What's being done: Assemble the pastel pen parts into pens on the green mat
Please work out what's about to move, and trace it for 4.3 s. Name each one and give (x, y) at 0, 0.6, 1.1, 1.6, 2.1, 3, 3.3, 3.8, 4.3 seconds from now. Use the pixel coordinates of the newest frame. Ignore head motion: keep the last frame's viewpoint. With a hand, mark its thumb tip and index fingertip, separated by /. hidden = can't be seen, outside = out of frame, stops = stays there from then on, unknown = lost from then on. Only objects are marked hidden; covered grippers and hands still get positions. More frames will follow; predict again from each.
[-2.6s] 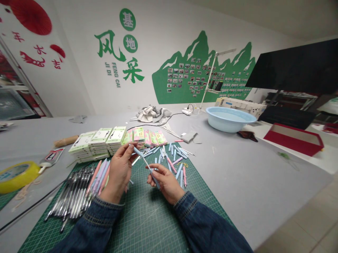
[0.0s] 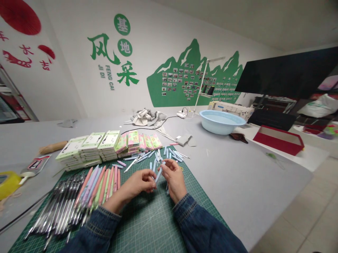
light blue pen barrel: (159, 174) (164, 173) (161, 177) (162, 177) (157, 179) (154, 183) (153, 186) (155, 185) (156, 183)
white pen refill: hidden hidden hidden hidden (146, 163) (150, 165) (149, 169) (150, 169) (153, 166)
left hand: (157, 186)/(157, 181) (130, 165)/(132, 165) (138, 157)/(139, 157) (133, 164)/(133, 163) (144, 154)/(142, 155) (151, 167)/(152, 164) (152, 164)/(150, 169) (138, 173)/(137, 175) (140, 170)/(140, 169)
right hand: (164, 165)/(166, 161) (164, 164)/(164, 160) (160, 167)/(161, 163) (160, 167)/(161, 164) (154, 173)/(155, 167) (152, 176)/(154, 169) (151, 178)/(153, 171) (152, 175)/(151, 170) (155, 174)/(154, 168)

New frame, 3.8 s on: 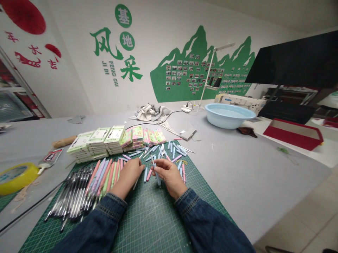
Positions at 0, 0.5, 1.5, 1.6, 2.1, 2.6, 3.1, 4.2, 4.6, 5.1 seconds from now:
left hand: (143, 166)/(141, 168) (144, 163)/(144, 162) (144, 161)/(145, 162) (144, 161)/(145, 162) (142, 149)/(141, 146) (146, 149)/(144, 148) (151, 154)/(149, 150) (133, 176)/(132, 177) (138, 169)/(136, 173) (146, 170)/(144, 171)

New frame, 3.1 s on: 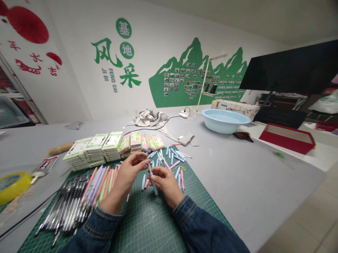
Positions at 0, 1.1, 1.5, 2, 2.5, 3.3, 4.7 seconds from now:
light blue pen barrel: (154, 186) (155, 183) (155, 182) (156, 179) (156, 181) (154, 184) (157, 183)
light blue pen front section: (143, 182) (143, 182) (143, 182) (144, 182) (142, 166) (142, 154) (147, 163)
left hand: (150, 161)/(147, 157) (130, 183)/(130, 184) (136, 176)/(134, 180) (145, 177)/(142, 178) (142, 162)/(142, 165) (144, 156)/(142, 153) (150, 164)/(148, 164)

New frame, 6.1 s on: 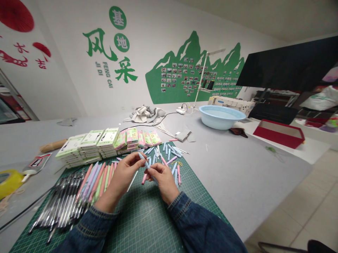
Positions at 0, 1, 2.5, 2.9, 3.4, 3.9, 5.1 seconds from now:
light blue pen barrel: (153, 176) (152, 179) (152, 180) (151, 180) (151, 181) (152, 181) (170, 166)
light blue pen front section: (143, 159) (141, 159) (141, 163) (141, 164) (133, 155) (124, 144) (137, 176)
white pen refill: hidden hidden hidden hidden (141, 166) (144, 167) (168, 150)
left hand: (145, 160)/(146, 159) (143, 160)/(144, 158) (142, 159)/(146, 159) (143, 159)/(140, 162) (138, 154)/(135, 155) (121, 136)/(119, 138) (147, 154)/(147, 153)
right hand: (148, 169)/(147, 172) (150, 167)/(143, 175) (150, 168)/(142, 174) (148, 171)/(143, 172) (146, 172)/(142, 171) (148, 172)/(145, 170) (170, 154)/(168, 152)

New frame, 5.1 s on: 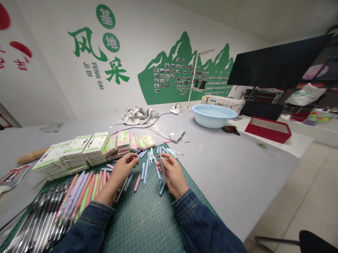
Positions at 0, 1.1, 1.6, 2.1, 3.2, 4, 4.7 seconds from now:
light blue pen barrel: (163, 171) (149, 178) (145, 181) (144, 186) (144, 187) (136, 177) (138, 174)
light blue pen front section: (140, 155) (140, 159) (136, 162) (134, 166) (133, 168) (124, 168) (127, 168)
left hand: (138, 159)/(138, 157) (143, 157)/(143, 161) (140, 163)/(141, 165) (136, 165)/(139, 168) (135, 166)/(137, 168) (122, 161)/(124, 163) (124, 162)/(125, 164)
right hand: (162, 158)/(160, 156) (147, 169)/(145, 166) (144, 172)/(144, 172) (141, 175)/(137, 178) (140, 176)/(137, 182) (145, 174)/(134, 171) (143, 176)/(136, 172)

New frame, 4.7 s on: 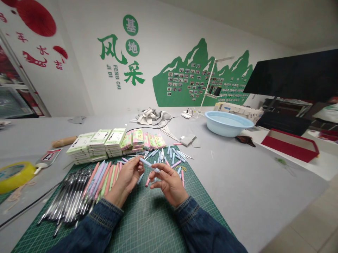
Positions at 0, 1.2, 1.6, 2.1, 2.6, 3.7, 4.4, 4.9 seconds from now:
light blue pen barrel: (155, 169) hidden (113, 182) stops
light blue pen front section: (145, 162) hidden (114, 169) stops
light blue pen: hidden (157, 171) (157, 171) (161, 166) (164, 174) (163, 174) (157, 176) (91, 170)
left hand: (141, 157)/(142, 158) (116, 168)/(112, 169) (142, 168)/(140, 169) (159, 171)/(155, 176) (159, 185)/(159, 190) (155, 184)/(160, 177) (152, 189)/(152, 188) (85, 176)/(82, 180)
right hand: (160, 171)/(154, 167) (171, 164)/(170, 163) (172, 164)/(172, 162) (168, 163)/(168, 164) (167, 164)/(170, 167) (170, 162)/(169, 165) (163, 166)/(161, 164) (175, 163)/(174, 162)

